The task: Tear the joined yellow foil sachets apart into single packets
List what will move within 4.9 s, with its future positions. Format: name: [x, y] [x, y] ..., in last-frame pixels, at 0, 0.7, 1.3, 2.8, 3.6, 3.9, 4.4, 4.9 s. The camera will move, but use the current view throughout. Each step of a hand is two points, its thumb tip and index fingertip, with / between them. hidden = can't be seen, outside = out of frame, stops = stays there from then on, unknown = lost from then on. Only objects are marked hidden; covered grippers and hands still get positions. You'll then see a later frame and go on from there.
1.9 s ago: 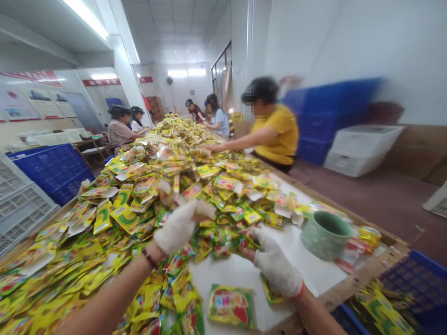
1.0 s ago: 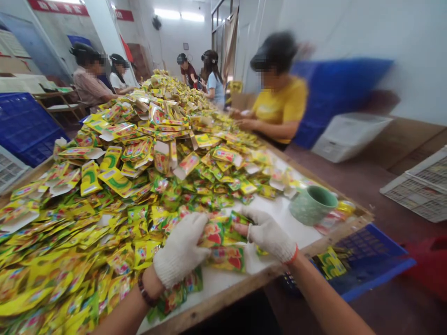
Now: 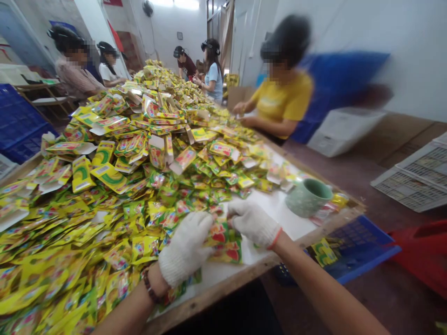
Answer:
small yellow watermelon-print carton: [217, 232] [216, 224] [233, 234] [247, 243] stops
bunch of green-yellow foil sachets: hidden hidden hidden hidden [208, 204] [196, 208] [196, 206] [184, 201]
left hand: [207, 241]/[215, 220] [207, 235]/[212, 216] [226, 241]/[231, 216] [197, 186]/[196, 192] [184, 197]/[177, 205] [186, 200]/[174, 205] [187, 199]/[180, 197] [179, 198]/[177, 201]
right hand: [230, 221]/[229, 224] [229, 223]/[239, 220] [238, 223]/[245, 224] [234, 191]/[226, 189] [211, 198]/[212, 195] [201, 206]/[201, 201] [192, 200]/[200, 198] [178, 197]/[187, 195]

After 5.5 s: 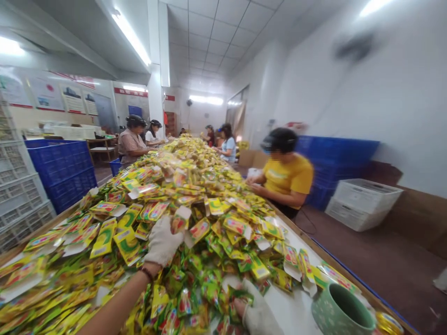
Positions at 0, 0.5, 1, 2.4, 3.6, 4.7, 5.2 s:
small yellow watermelon-print carton: [180, 221] [205, 312] [205, 331] outside outside stops
small yellow watermelon-print carton: hidden hidden hidden hidden hidden [196, 266] [194, 297]
bunch of green-yellow foil sachets: hidden hidden hidden hidden [195, 320] [201, 296] [205, 304]
left hand: [182, 230]/[175, 224] [209, 326]/[206, 296] outside/[207, 308] outside [191, 312]/[181, 327] [186, 264]/[191, 259] [200, 316]/[197, 291]

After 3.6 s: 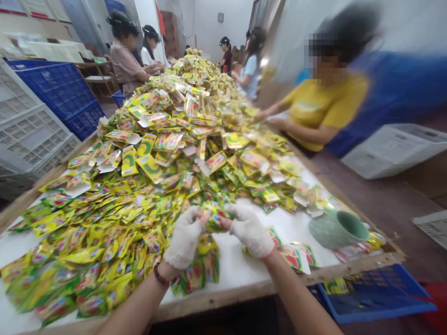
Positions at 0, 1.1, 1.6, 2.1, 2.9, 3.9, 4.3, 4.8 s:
small yellow watermelon-print carton: hidden [214, 186] [216, 205] [217, 223] [221, 224] [227, 232] [249, 261] [239, 260]
bunch of green-yellow foil sachets: [215, 219] [218, 206] [223, 211] [228, 216] hidden hidden hidden hidden
left hand: [212, 214]/[204, 222] [205, 183]/[209, 180] [219, 217]/[215, 202] [219, 228]/[214, 211] [220, 231]/[219, 215] [229, 241]/[228, 226] [244, 261]/[244, 254] [194, 216]/[198, 210]
right hand: [218, 219]/[219, 217] [216, 224]/[210, 225] unknown

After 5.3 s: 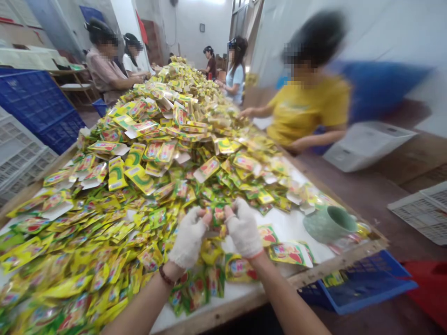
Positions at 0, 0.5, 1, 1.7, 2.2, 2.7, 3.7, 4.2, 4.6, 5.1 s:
small yellow watermelon-print carton: [207, 169] [207, 169] [216, 177] [216, 226] [214, 231] [217, 233] [224, 243] [244, 242] [232, 266] [232, 266]
bunch of green-yellow foil sachets: [218, 216] [228, 207] [235, 207] [244, 218] [230, 225] hidden hidden hidden hidden hidden
left hand: [215, 213]/[208, 216] [216, 192]/[212, 195] [218, 178]/[211, 177] [219, 233]/[212, 216] [215, 237]/[209, 222] [215, 236]/[213, 225] [222, 244]/[223, 228] [244, 258]/[245, 254] [215, 242]/[214, 249] [219, 226]/[219, 225]
right hand: [227, 207]/[232, 215] [228, 205]/[231, 205] [230, 206]/[232, 203] [240, 214]/[241, 210] [228, 222]/[229, 221] [223, 220]/[221, 217] [228, 239]/[228, 253] [256, 218]/[254, 220] [205, 215]/[200, 213] [241, 203]/[242, 203]

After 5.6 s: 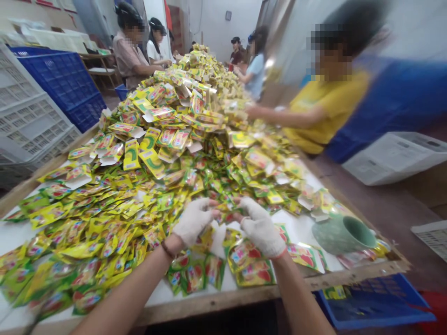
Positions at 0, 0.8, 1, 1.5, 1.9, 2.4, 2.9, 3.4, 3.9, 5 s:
small yellow watermelon-print carton: [154, 164] [154, 164] [154, 164] [160, 161] [213, 221] [218, 228] [221, 230] [241, 250] hidden hidden
bunch of green-yellow foil sachets: [228, 208] [227, 215] [230, 216] [229, 216] [238, 216] [232, 222] hidden hidden hidden hidden
left hand: [221, 212]/[218, 208] [201, 194]/[201, 194] [164, 174]/[169, 170] [156, 165]/[158, 166] [217, 223]/[212, 196] [216, 236]/[215, 217] [218, 237]/[220, 217] [236, 263]/[237, 238] unknown
right hand: [235, 214]/[231, 209] [220, 211]/[223, 210] [222, 211]/[224, 211] [222, 213]/[222, 212] [233, 209]/[234, 213] [230, 216]/[230, 216] [234, 228]/[229, 227] [248, 232]/[249, 245] [222, 208]/[223, 205] [221, 220]/[224, 224]

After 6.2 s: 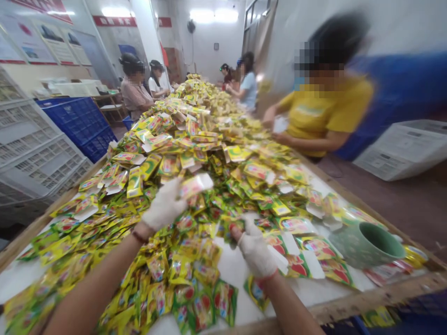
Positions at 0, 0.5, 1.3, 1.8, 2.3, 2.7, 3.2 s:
small yellow watermelon-print carton: [195, 186] [213, 244] [218, 250] [222, 251] [229, 254] hidden hidden
bunch of green-yellow foil sachets: [234, 229] [232, 234] [229, 244] hidden hidden hidden hidden
left hand: [187, 199]/[187, 182] [210, 250]/[210, 230] [212, 257]/[217, 235] [215, 260]/[220, 244] [229, 264]/[232, 244] [255, 275]/[254, 254] [204, 208]/[209, 210]
right hand: [229, 224]/[231, 223] [231, 230]/[234, 229] [231, 241]/[227, 242] [226, 248]/[224, 255] [230, 250]/[227, 248] [221, 230]/[218, 231] [209, 258]/[209, 252]

